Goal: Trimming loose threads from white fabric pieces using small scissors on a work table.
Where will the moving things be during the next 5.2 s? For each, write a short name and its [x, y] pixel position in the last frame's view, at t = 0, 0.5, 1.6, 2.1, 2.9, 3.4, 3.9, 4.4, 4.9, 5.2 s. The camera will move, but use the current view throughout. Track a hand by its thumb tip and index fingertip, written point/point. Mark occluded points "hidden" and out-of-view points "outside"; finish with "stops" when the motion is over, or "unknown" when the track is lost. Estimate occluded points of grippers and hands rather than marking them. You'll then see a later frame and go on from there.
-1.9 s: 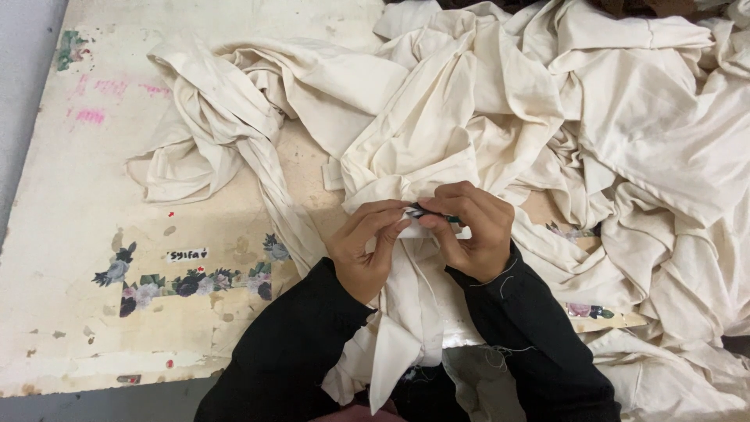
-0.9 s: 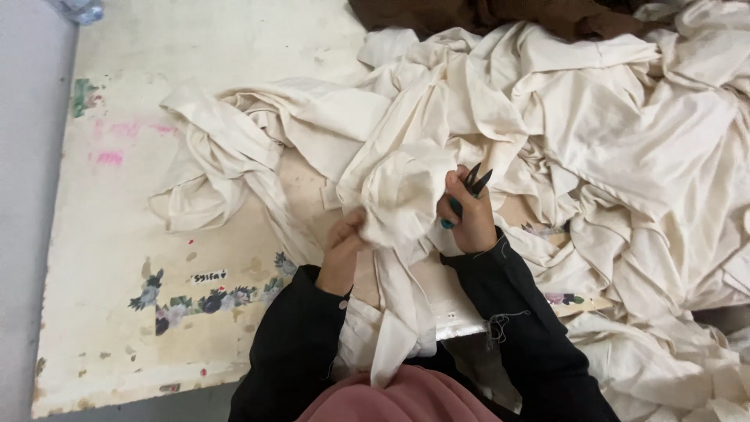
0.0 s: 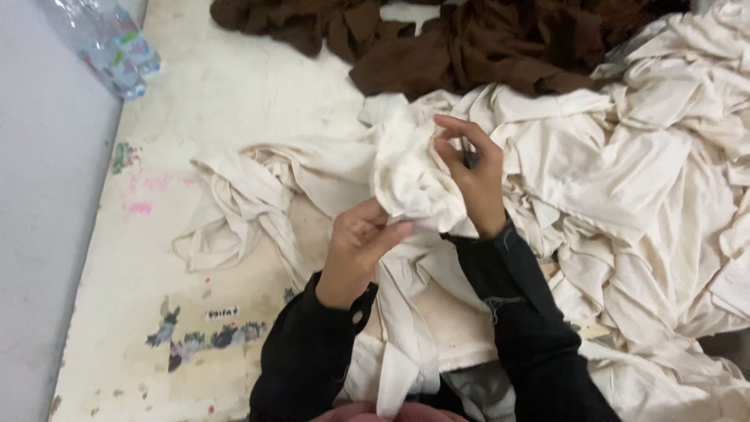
small black and teal thread snips: [468, 152] [450, 227] [457, 198] [427, 197] [471, 169] [492, 167] [420, 187] [418, 190] [425, 175] [433, 188]
cream-white garment: [412, 185] [394, 175] [368, 182] [355, 187] [392, 192] [399, 191] [389, 182] [387, 174] [377, 240] [365, 230]
left hand: [415, 231]/[418, 198] [410, 213]/[431, 195] [377, 206]/[388, 205] [369, 212]/[380, 208] [351, 196]/[364, 197] [357, 194]/[347, 162] [378, 212]/[341, 170] [390, 212]/[343, 166] [345, 193]/[359, 176] [332, 178]/[323, 159]
right hand: [432, 143]/[435, 123] [407, 197]/[406, 190] [421, 189]/[424, 200] [405, 207]/[417, 184] [463, 173]/[467, 138] [453, 141]/[459, 127] [400, 190]/[400, 176] [401, 189]/[394, 185] [416, 169]/[385, 196] [395, 220]/[398, 196]

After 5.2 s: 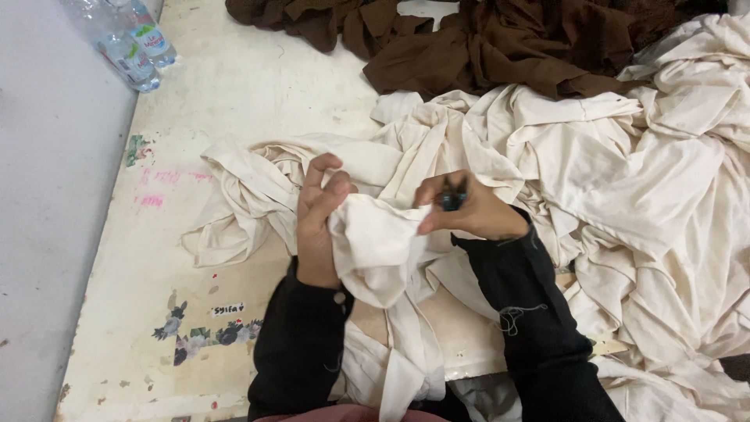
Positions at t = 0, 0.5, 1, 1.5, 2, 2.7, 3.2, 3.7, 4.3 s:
small black and teal thread snips: [451, 198] [521, 207] [491, 148] [471, 217] [473, 216] [471, 207] [554, 172] [577, 167] [494, 241]
cream-white garment: [377, 240] [405, 253] [401, 179] [408, 198] [408, 204] [401, 212] [410, 191] [463, 187] [394, 224]
left hand: [345, 186]/[337, 165] [340, 228]/[349, 237] [342, 177]/[313, 135] [402, 203]/[404, 214] [408, 220]/[386, 207] [332, 204]/[348, 207] [231, 196]/[254, 189] [440, 226]/[399, 172] [396, 243]/[396, 253]
right hand: [410, 230]/[413, 205] [473, 253]/[467, 225] [455, 143]/[466, 138] [407, 202]/[423, 196] [412, 200]/[419, 195] [419, 198]/[418, 196] [516, 153]/[510, 149] [536, 143]/[535, 139] [436, 232]/[434, 212]

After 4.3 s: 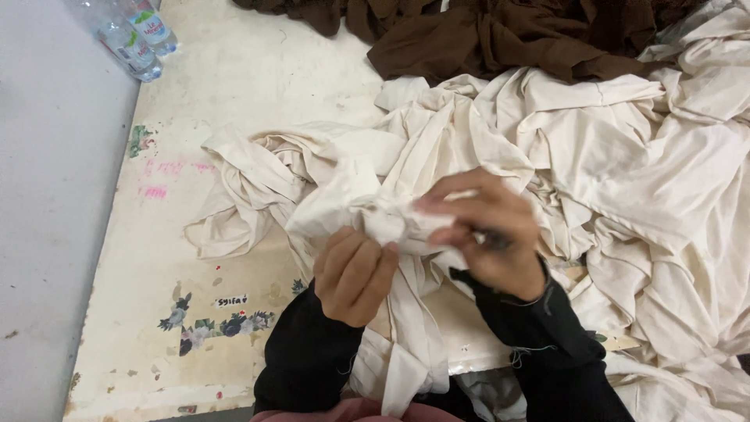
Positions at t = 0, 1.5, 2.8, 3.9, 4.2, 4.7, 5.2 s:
small black and teal thread snips: [492, 239] [456, 228] [454, 189] [457, 200] [455, 198] [448, 205] [519, 158]
cream-white garment: [387, 220] [392, 213] [405, 188] [402, 202] [406, 206] [407, 211] [436, 198]
left hand: [390, 239]/[390, 250] [374, 231]/[380, 238] [374, 186]/[385, 182] [400, 194]/[388, 174] [401, 195]/[397, 194] [406, 195]/[396, 205] [394, 200]/[398, 212]
right hand: [430, 229]/[427, 208] [408, 241]/[434, 204] [405, 177]/[414, 168] [404, 202]/[406, 196] [407, 201]/[408, 193] [404, 203]/[410, 197] [467, 148]/[482, 153]

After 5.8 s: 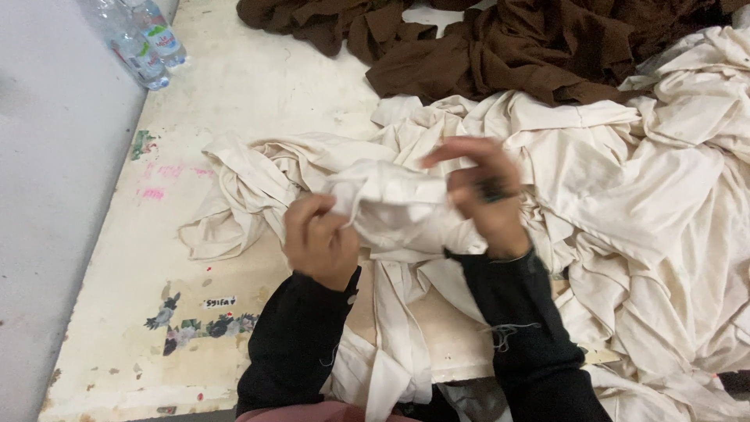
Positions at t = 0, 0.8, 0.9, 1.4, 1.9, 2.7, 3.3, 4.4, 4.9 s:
small black and teal thread snips: [495, 190] [378, 270] [384, 272] [407, 255] [430, 238] [420, 265] [413, 278] [434, 257] [409, 256]
cream-white garment: [398, 211] [358, 308] [359, 295] [354, 268] [365, 258] [376, 286] [385, 263] [395, 265] [396, 268]
left hand: [336, 202]/[341, 221] [355, 296]/[338, 266] [337, 259]/[334, 254] [340, 235]/[329, 244] [329, 245]/[310, 226] [355, 261]/[357, 261] [376, 255]/[378, 237] [384, 273]/[385, 252] [383, 276]/[385, 251]
right hand: [449, 191]/[449, 141] [358, 277]/[350, 263] [363, 277]/[355, 264] [363, 268]/[361, 233] [399, 233]/[396, 215] [387, 278]/[393, 266] [389, 277]/[384, 258] [409, 259]/[413, 247] [394, 259]/[396, 246]

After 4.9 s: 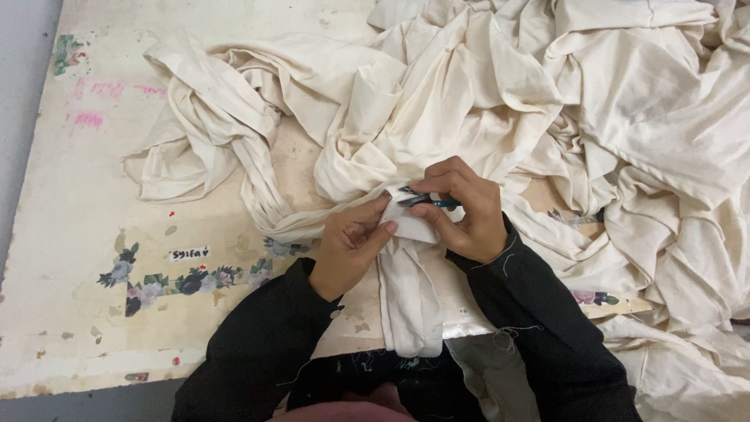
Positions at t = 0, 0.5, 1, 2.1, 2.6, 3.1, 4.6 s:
small black and teal thread snips: [431, 200] [438, 197] [419, 200] [449, 181] [476, 146] [515, 138] [520, 126]
cream-white garment: [408, 216] [405, 209] [396, 208] [406, 203] [396, 190] [389, 201] [381, 189]
left hand: [392, 225]/[393, 194] [387, 225]/[384, 189] [384, 218]/[377, 174] [399, 188]/[418, 173] [409, 154]/[403, 148] [409, 162]/[388, 154] [401, 166]/[383, 128]
right hand: [410, 205]/[414, 186] [420, 198]/[423, 184] [406, 205]/[404, 193] [401, 183]/[414, 163] [414, 129]/[418, 130] [418, 139]/[426, 120] [431, 122]/[437, 117]

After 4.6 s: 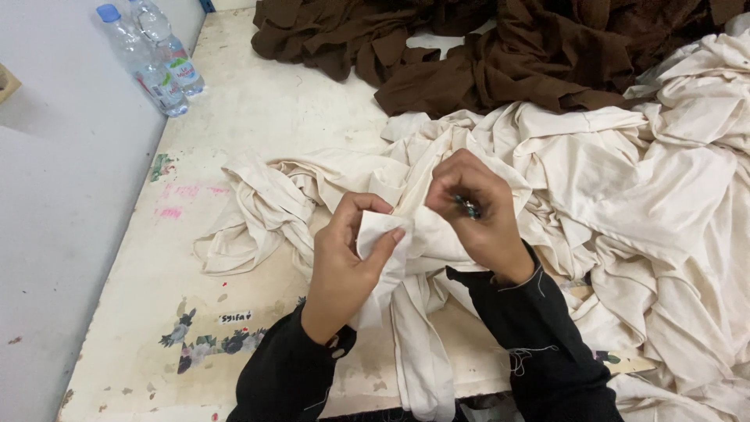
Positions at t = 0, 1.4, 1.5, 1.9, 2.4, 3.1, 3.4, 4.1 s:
small black and teal thread snips: [468, 205] [477, 171] [474, 183] [428, 240] [470, 212] [434, 229] [475, 207] [460, 232]
cream-white garment: [387, 246] [394, 215] [392, 233] [370, 233] [382, 233] [378, 238] [378, 232] [401, 239]
left hand: [399, 232]/[386, 209] [343, 186]/[378, 206] [349, 186]/[382, 209] [369, 219]/[387, 206] [379, 244]/[375, 195] [359, 250]/[362, 195] [388, 249]/[376, 207] [406, 234]/[404, 236]
right hand: [415, 205]/[418, 202] [439, 152]/[441, 128] [430, 164]/[429, 130] [384, 228]/[386, 217] [433, 199]/[425, 227] [402, 219]/[391, 184] [420, 210]/[418, 157] [405, 221]/[407, 194]

